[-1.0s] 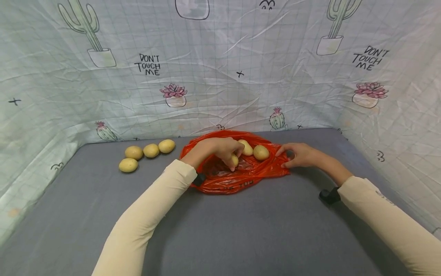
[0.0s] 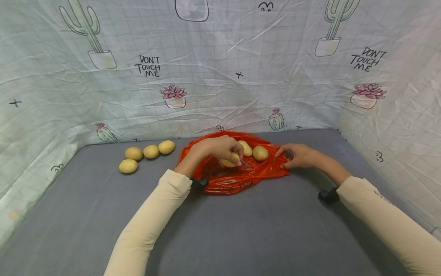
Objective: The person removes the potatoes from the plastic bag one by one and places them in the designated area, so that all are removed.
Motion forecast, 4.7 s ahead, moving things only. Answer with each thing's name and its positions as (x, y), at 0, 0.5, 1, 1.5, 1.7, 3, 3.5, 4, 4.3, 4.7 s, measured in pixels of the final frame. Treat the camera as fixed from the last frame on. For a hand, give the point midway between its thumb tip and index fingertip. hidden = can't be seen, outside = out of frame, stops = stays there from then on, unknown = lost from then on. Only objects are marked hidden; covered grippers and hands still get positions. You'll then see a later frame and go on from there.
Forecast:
yellow oval potato: (230, 160) (221, 164) (212, 164) (198, 163) (195, 162) (156, 169) (154, 172) (152, 171) (149, 167) (148, 164)
left hand: (238, 164) (232, 169) (221, 170) (208, 168) (204, 168) (167, 174) (165, 176) (163, 176) (159, 172) (158, 168)

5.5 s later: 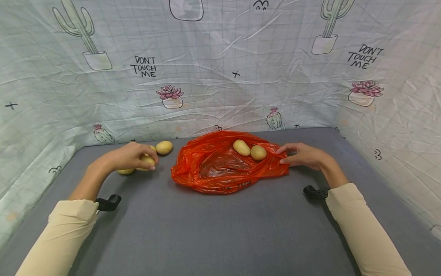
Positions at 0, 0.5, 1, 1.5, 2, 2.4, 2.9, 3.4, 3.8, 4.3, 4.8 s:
left hand: (153, 167) (153, 164) (155, 165) (151, 163) (150, 160) (163, 157) (190, 155) (210, 158) (225, 155) (241, 150) (259, 153)

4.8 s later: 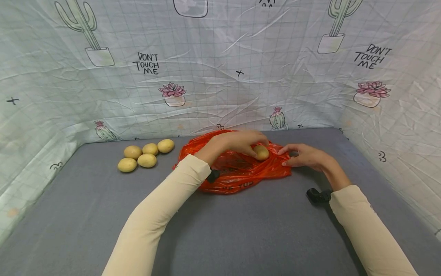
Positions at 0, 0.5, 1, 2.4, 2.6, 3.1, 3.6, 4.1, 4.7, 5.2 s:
round tan potato: (261, 153) (262, 154) (264, 156) (266, 157) (265, 158) (258, 158) (246, 158) (231, 163) (206, 167) (188, 169)
left hand: (262, 153) (263, 156) (265, 160) (274, 158) (272, 159) (264, 159) (251, 167) (237, 173) (213, 177) (194, 178)

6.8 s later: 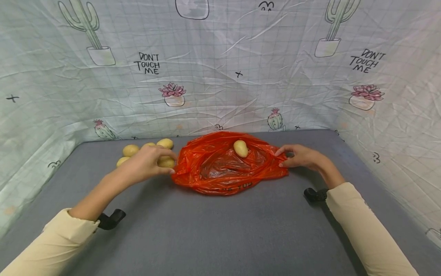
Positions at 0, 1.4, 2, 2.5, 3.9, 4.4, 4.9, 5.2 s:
left hand: (174, 168) (162, 169) (166, 162) (170, 161) (173, 152) (193, 154) (210, 157) (221, 157)

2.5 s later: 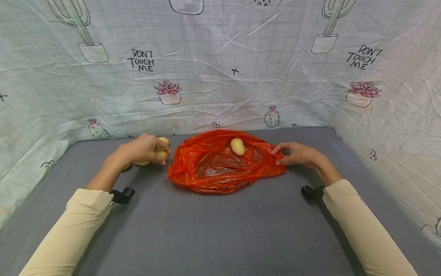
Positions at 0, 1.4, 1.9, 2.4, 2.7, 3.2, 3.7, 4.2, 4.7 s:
left hand: (166, 160) (169, 151) (189, 153) (207, 156) (217, 155) (229, 153) (237, 148) (242, 151) (243, 151)

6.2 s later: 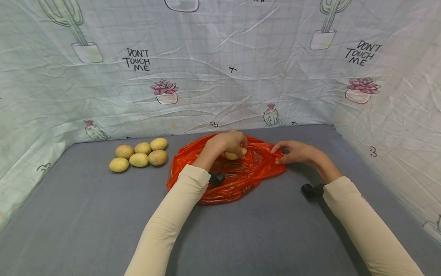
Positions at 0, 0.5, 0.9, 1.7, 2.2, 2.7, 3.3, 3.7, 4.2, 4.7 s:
pale oblong potato: (236, 153) (236, 150) (235, 149) (231, 153) (218, 155) (213, 155) (207, 156) (202, 162) (191, 170) (183, 175)
left hand: (243, 155) (243, 152) (245, 150) (240, 155) (228, 159) (221, 158) (213, 161) (208, 166) (198, 176) (188, 179)

